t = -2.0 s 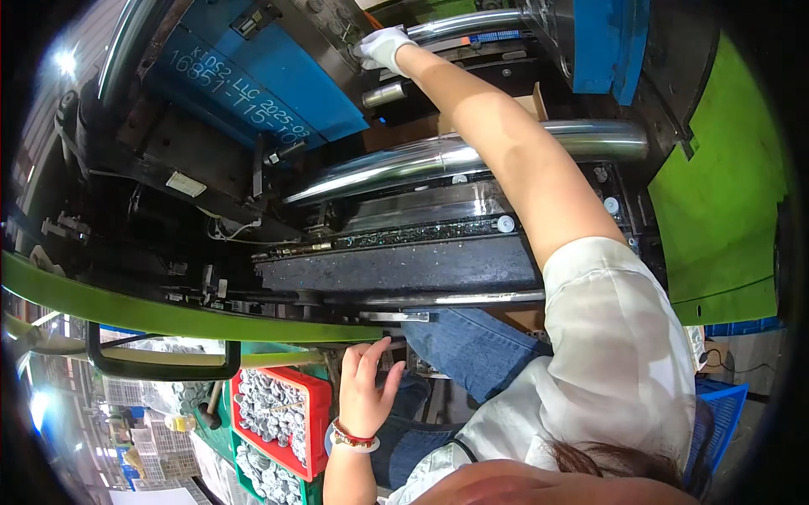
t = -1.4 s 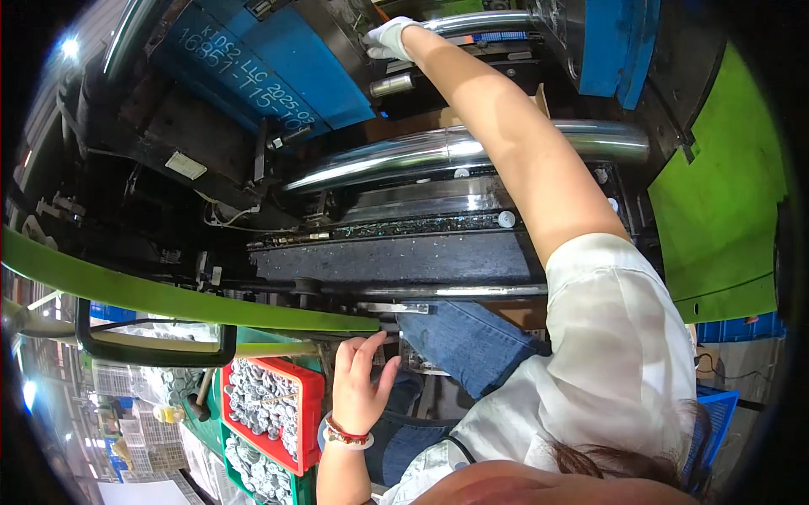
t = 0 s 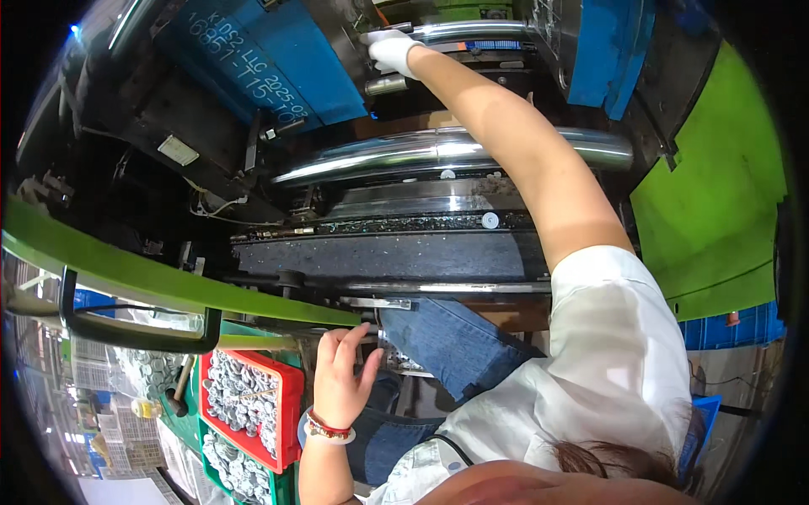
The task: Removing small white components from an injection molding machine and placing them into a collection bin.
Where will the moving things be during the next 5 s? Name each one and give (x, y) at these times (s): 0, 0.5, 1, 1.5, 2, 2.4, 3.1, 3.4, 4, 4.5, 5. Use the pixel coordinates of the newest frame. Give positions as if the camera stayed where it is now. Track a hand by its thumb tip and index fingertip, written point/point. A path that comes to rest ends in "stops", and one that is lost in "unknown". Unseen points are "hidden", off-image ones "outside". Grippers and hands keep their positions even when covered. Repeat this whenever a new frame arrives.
small round grey disc with holes: hidden hidden hidden (322, 334) (326, 334) (323, 345) (342, 288) (414, 37) (375, 25) (374, 23) hidden
left hand: (377, 356)/(366, 329) (335, 362)/(333, 338) (347, 385)/(356, 390) (323, 361)/(310, 355) (331, 360)/(304, 354) (303, 352)/(328, 346) (312, 344)/(333, 326) (306, 354)/(322, 343) (310, 345)/(320, 334) stops
right hand: (370, 55)/(357, 47) (370, 30)/(364, 16) (326, 337)/(320, 341) (328, 320)/(319, 313) (336, 343)/(312, 298) (332, 371)/(309, 316) (354, 303)/(334, 259) (411, 42)/(422, 23) (371, 26)/(377, 22) stops

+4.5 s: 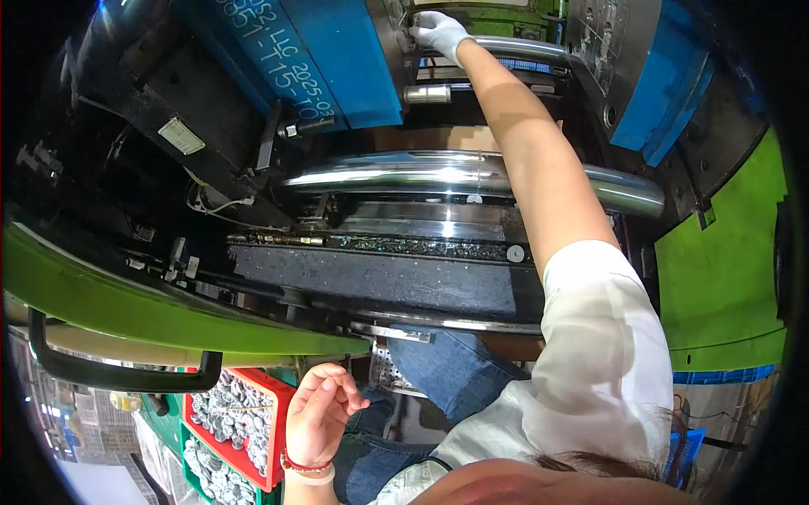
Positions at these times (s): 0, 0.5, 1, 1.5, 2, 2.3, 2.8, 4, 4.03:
blue and yellow mallet: hidden hidden hidden hidden hidden hidden (635, 419) (597, 410) (599, 409)
left hand: (325, 379)/(338, 370) (326, 379)/(340, 371) (329, 382)/(341, 375) (332, 383)/(345, 374) (336, 378)/(347, 368) (337, 365)/(345, 352) (314, 361)/(316, 345) (353, 383)/(349, 368) (353, 383)/(350, 367)
right hand: (406, 30)/(408, 21) (409, 29)/(411, 22) (412, 26)/(416, 23) (407, 29)/(412, 25) (412, 27)/(415, 21) (434, 36)/(419, 39) (598, 405)/(598, 400) (594, 419)/(593, 402) (595, 416)/(594, 399)

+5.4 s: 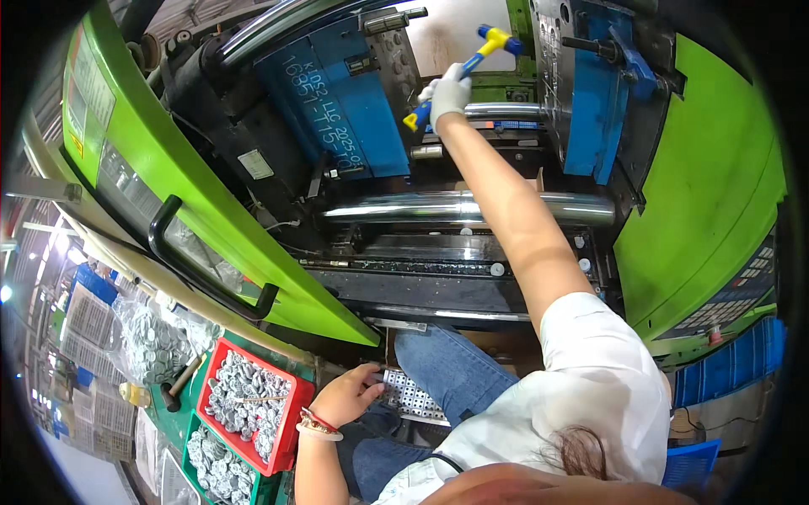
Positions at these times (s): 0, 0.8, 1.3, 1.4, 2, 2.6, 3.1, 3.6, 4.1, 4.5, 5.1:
blue and yellow mallet: (460, 73) (455, 75) (449, 99) (419, 116) (456, 95) (418, 112) (435, 131) (448, 125) (466, 103) (452, 103) (431, 112)
right hand: (447, 65)/(437, 78) (439, 69)/(437, 80) (440, 96)/(436, 104) (412, 109)/(416, 115) (435, 97)/(440, 102) (414, 113)/(421, 114) (417, 132)/(421, 137) (430, 122)/(436, 127) (449, 99)/(452, 104) (439, 102)/(442, 107) (425, 106)/(430, 108)

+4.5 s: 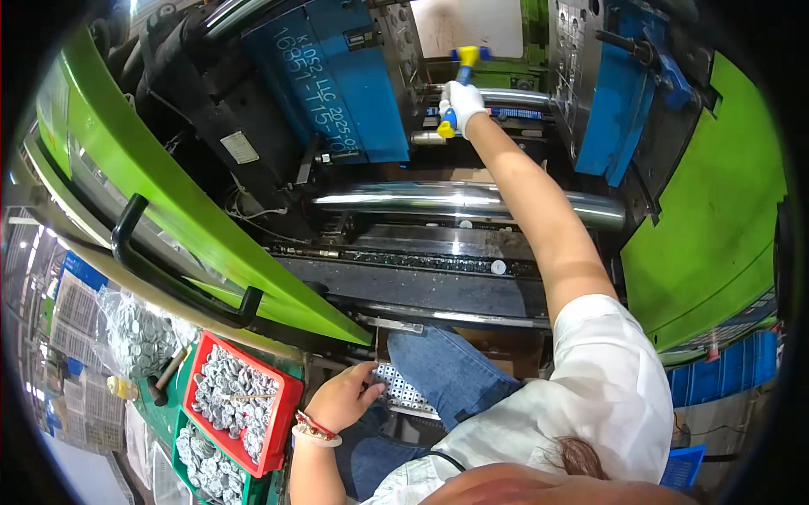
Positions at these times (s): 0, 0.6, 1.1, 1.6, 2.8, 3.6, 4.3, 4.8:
blue and yellow mallet: (459, 87) (435, 94) (439, 75) (454, 67) (426, 52) (424, 53) (476, 70) (437, 71)
right hand: (444, 85)/(447, 90) (429, 88)/(434, 91) (424, 74)/(430, 76) (440, 70)/(444, 74) (413, 56)/(414, 57) (409, 57)/(415, 58) (447, 72)/(455, 72) (428, 68)/(431, 69)

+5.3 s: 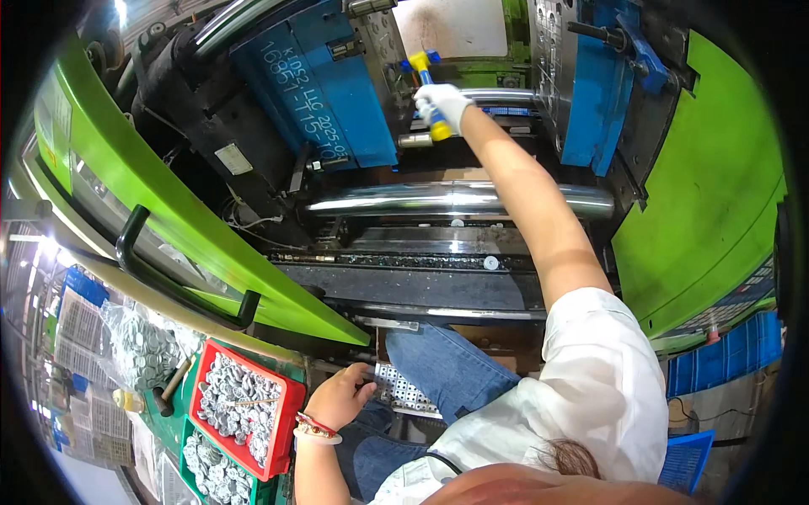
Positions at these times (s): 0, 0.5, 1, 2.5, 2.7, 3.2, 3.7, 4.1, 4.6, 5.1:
blue and yellow mallet: (429, 91) (453, 93) (462, 86) (592, 395) (616, 413) (620, 417) hidden hidden hidden hidden
green sliding safety door with window and black handle: (162, 250) (162, 250) (162, 250) (229, 265) (299, 273) (500, 257) (455, 321) stops
left hand: (373, 387)/(363, 368) (368, 388)/(360, 370) (367, 391)/(358, 372) (229, 285)/(215, 255) (320, 313)/(321, 282) (635, 381)/(667, 308) outside unknown
right hand: (413, 96)/(421, 97) (434, 93)/(437, 97) (442, 83)/(444, 83) (588, 402)/(592, 399) (613, 411)/(620, 412) (615, 418)/(619, 420) (610, 392)/(617, 391) (545, 363)/(550, 355) (469, 353)/(470, 348) (476, 349)/(478, 338)

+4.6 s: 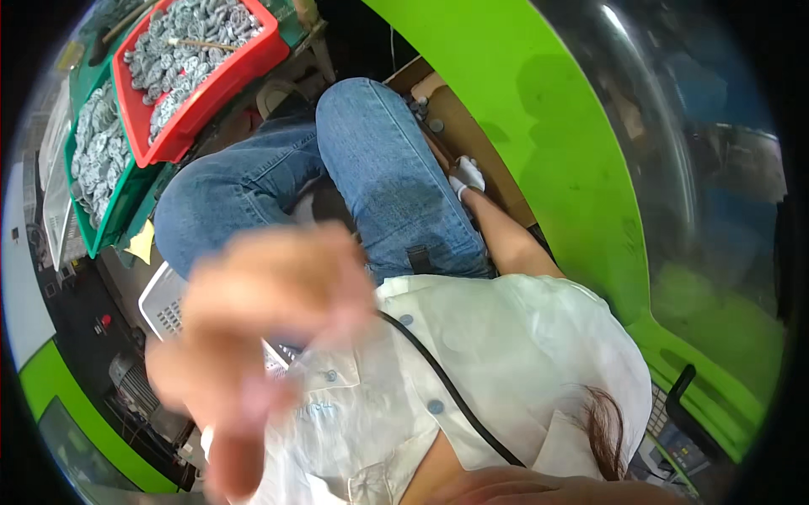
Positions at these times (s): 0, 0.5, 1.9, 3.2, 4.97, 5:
handful of round grey molded parts: hidden hidden hidden hidden (244, 107) (226, 129)
left hand: (246, 462)/(299, 384) (289, 126)/(297, 95) (291, 115)/(298, 108) (286, 146)/(294, 125) (228, 130)/(232, 92) (210, 152)/(216, 114)
right hand: (456, 170)/(459, 167) (459, 172)/(467, 166) (499, 323)/(497, 323) (474, 183)/(479, 191) (262, 113)/(263, 57) (247, 131)/(240, 75)

